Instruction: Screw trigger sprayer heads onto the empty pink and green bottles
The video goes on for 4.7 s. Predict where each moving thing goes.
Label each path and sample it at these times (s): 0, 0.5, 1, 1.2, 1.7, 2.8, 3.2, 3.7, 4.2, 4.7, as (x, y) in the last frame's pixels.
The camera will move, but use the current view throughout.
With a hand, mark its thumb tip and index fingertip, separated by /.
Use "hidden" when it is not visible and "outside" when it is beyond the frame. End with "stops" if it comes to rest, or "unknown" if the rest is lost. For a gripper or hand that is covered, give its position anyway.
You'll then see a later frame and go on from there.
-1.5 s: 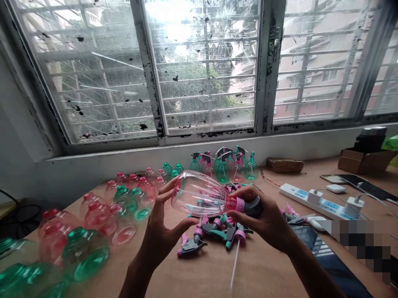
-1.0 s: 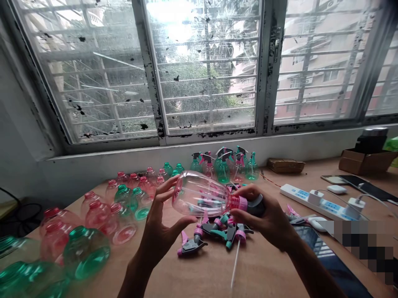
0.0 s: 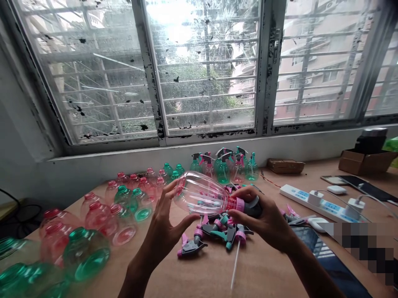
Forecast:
left hand: (194, 211)/(184, 185) (195, 212)/(181, 189) (195, 214)/(181, 188) (195, 214)/(180, 189) (195, 214)/(182, 188) (193, 212)/(180, 189) (192, 213)/(181, 192) (195, 215)/(179, 192) (196, 216)/(182, 190) (195, 215)/(181, 188)

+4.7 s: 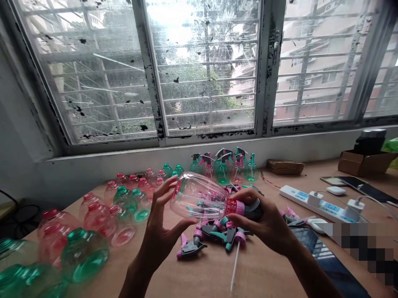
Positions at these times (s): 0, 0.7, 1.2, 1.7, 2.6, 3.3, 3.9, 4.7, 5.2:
left hand: (195, 215)/(181, 188) (192, 212)/(180, 189) (188, 210)/(179, 193) (193, 215)/(179, 194) stops

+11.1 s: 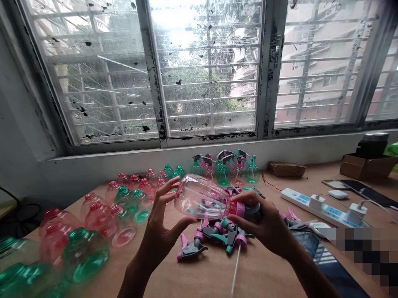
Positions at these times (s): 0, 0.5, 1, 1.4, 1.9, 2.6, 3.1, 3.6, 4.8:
pink and gray trigger sprayer: (251, 211) (254, 211) (258, 208) (258, 209) (257, 209) (255, 207) (257, 205) (253, 208) (241, 224)
left hand: (193, 215)/(183, 196) (191, 214)/(182, 197) (192, 217)/(182, 191) (188, 214)/(183, 192) (189, 214)/(184, 189) (193, 218)/(182, 194) (193, 218)/(182, 196) (194, 213)/(186, 189) (177, 213)/(181, 192)
right hand: (228, 216)/(232, 208) (229, 216)/(234, 206) (233, 217)/(236, 207) (233, 216)/(236, 206) (233, 216)/(236, 207) (231, 215)/(235, 206) (234, 210)/(238, 202) (231, 212)/(234, 204) (227, 230)/(229, 219)

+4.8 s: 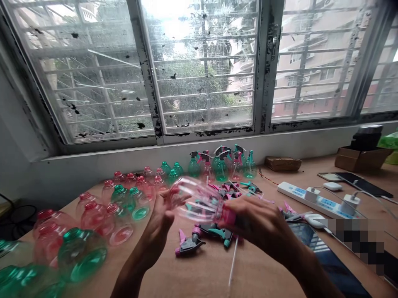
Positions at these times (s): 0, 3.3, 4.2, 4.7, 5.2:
pink translucent bottle: (196, 201) (187, 177) stops
pink and gray trigger sprayer: (238, 219) (191, 159) stops
green translucent bottle: hidden hidden (141, 207) (159, 212) (165, 217)
teal and gray trigger sprayer: hidden hidden (238, 205) (258, 168) (263, 167)
right hand: (223, 226)/(225, 214) (232, 242)/(219, 216) (245, 219)/(233, 186) (252, 167)/(253, 171) (226, 185)/(227, 184)

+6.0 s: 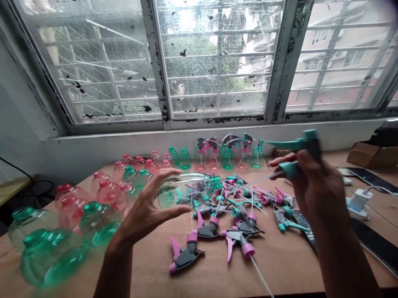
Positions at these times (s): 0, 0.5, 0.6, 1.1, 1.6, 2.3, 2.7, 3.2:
green translucent bottle: (188, 193) (197, 194) (199, 194) (202, 188) (210, 184) (208, 187) (208, 185) (212, 188)
teal and gray trigger sprayer: (305, 151) (359, 157) (337, 157) (266, 176) (280, 185) (280, 188) (277, 188) (287, 185)
left hand: (189, 207)/(181, 175) (197, 209)/(189, 174) (200, 209)/(189, 172) (208, 214)/(182, 157) (213, 207)/(184, 159) (214, 216)/(183, 160) (209, 204)/(178, 158) (209, 206)/(181, 162)
right hand: (297, 153)/(285, 163) (347, 153)/(327, 167) (326, 157)/(308, 166) (251, 188)/(239, 187) (240, 192)/(244, 180) (243, 197)/(245, 185) (240, 199)/(243, 183) (251, 193)/(250, 180)

